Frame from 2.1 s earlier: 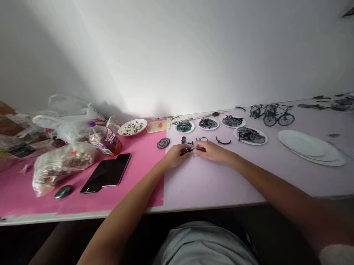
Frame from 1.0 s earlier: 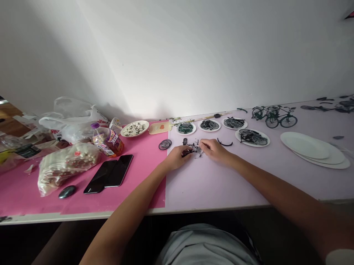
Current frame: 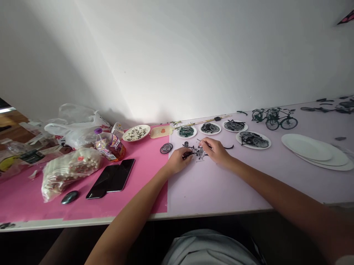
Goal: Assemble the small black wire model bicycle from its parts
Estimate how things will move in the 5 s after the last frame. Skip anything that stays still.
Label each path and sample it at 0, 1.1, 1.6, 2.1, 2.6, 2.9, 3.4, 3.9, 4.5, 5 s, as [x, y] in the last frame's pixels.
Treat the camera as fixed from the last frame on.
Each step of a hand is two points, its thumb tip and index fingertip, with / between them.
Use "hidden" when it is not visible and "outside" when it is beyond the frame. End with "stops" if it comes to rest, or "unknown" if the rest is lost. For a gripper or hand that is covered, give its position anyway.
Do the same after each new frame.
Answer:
small black model bicycle frame: [189, 153] [186, 146] [189, 147] [189, 145] [192, 145] [187, 144] [187, 145] [188, 145] [191, 148] [188, 147]
left hand: [193, 156]/[194, 153] [190, 150]/[192, 146] [190, 151]/[193, 148] [190, 150]/[193, 145] [192, 151]/[195, 144] [188, 147]/[189, 143] [182, 141]/[183, 141] [180, 145]/[183, 140] [187, 148]/[191, 144] [192, 152]/[191, 145]
right hand: [201, 143]/[200, 147] [196, 151]/[193, 143] [196, 149]/[193, 145] [197, 148]/[195, 143] [198, 147]/[196, 144] [198, 147]/[199, 141] [204, 141]/[201, 143] [201, 145]/[201, 143] [198, 148]/[197, 147] [206, 144]/[200, 142]

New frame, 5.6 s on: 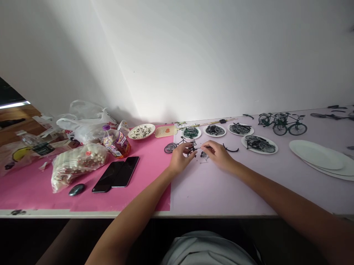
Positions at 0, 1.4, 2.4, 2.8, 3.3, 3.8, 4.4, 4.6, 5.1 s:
small black model bicycle frame: [188, 146] [188, 145] [188, 145] [194, 149] [192, 148] [195, 147] [198, 143] stops
black spoked model wheel: [170, 148] [170, 148] [170, 148] [170, 148] [170, 148] [170, 148] [172, 147] [173, 147] [177, 140]
small thin screwdriver: [206, 148] [207, 148] [209, 146] [206, 147] [208, 142] [212, 140] [219, 139] stops
left hand: [197, 152]/[193, 146] [194, 151]/[193, 146] [191, 152]/[193, 144] [195, 154]/[197, 145] [197, 155]/[198, 146] [197, 157]/[199, 145] [180, 149]/[178, 141] [175, 150]/[172, 146] [176, 139]/[178, 140]
right hand: [202, 148]/[202, 150] [202, 148]/[201, 151] [206, 144]/[207, 152] [198, 154]/[208, 153] [200, 151]/[210, 150] [200, 150]/[213, 149] [206, 142]/[219, 144] stops

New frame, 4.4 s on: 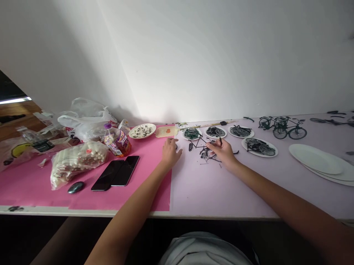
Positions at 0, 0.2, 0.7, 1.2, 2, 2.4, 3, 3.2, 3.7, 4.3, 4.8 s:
small black model bicycle frame: [199, 144] [199, 143] [199, 144] [199, 149] [197, 148] [187, 145] stops
black spoked model wheel: [173, 147] [173, 147] [178, 140] [197, 155] [197, 153] [200, 149] [201, 151] [201, 150] [201, 150] [206, 151] [204, 150]
small thin screwdriver: [220, 141] [220, 140] [218, 139] [212, 144] [207, 149] [211, 145] [209, 144] [210, 144] [210, 143] stops
left hand: [181, 150]/[178, 142] [176, 151]/[172, 146] [177, 140]/[179, 140] [198, 154]/[195, 159] [197, 152]/[195, 154] [191, 148]/[187, 146] [192, 149]/[187, 146] [193, 150]/[189, 147] [190, 148]/[185, 144] [190, 147]/[184, 143] [192, 150]/[187, 146]
right hand: [207, 143]/[220, 146] [207, 144]/[219, 146] [207, 143]/[218, 146] [202, 149]/[215, 151] [200, 153]/[209, 154] [204, 148]/[215, 151] [202, 148]/[212, 151] [202, 149]/[212, 150] [203, 148]/[213, 150] [205, 145]/[215, 148] [204, 145]/[213, 148]

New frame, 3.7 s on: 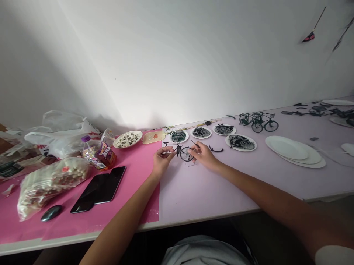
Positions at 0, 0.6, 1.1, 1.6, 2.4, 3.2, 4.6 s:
small black model bicycle frame: [173, 149] [173, 149] [174, 149] [176, 150] [178, 150] stops
small thin screwdriver: [195, 145] [197, 143] [197, 143] [197, 143] [198, 144] [197, 142] [201, 141]
left hand: [177, 152]/[172, 149] [176, 152]/[171, 148] [178, 154]/[173, 150] [180, 156]/[177, 153] [182, 156]/[179, 154] [182, 152]/[176, 147] [190, 155]/[186, 156]

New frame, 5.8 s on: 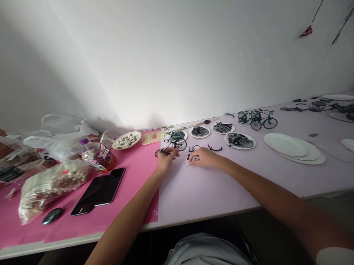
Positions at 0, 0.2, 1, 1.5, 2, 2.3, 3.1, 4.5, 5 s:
small black model bicycle frame: [170, 146] [170, 146] [171, 147] [173, 149] [174, 150] [172, 149] [171, 146] [176, 151] [176, 152]
black spoked model wheel: [181, 144] [181, 145] [182, 146] [184, 147] [186, 149] [183, 148] [182, 144] [186, 150] [186, 149]
right hand: [189, 165]/[190, 164] [186, 167]/[186, 169] [185, 153]/[187, 158] [184, 151]/[186, 155] [187, 153]/[188, 157] [185, 156]/[186, 158] [186, 155]/[188, 154] [188, 149]/[195, 150] [187, 149]/[189, 145]

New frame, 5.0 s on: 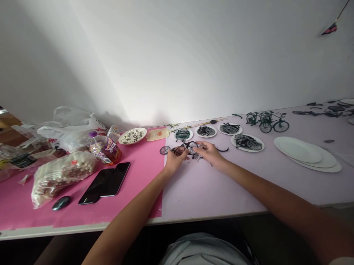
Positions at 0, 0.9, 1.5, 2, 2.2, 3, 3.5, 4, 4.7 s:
left hand: [192, 149]/[187, 153] [193, 152]/[190, 154] [193, 153]/[191, 154] [195, 156]/[192, 154] [196, 157]/[192, 154] [190, 151]/[189, 152] stops

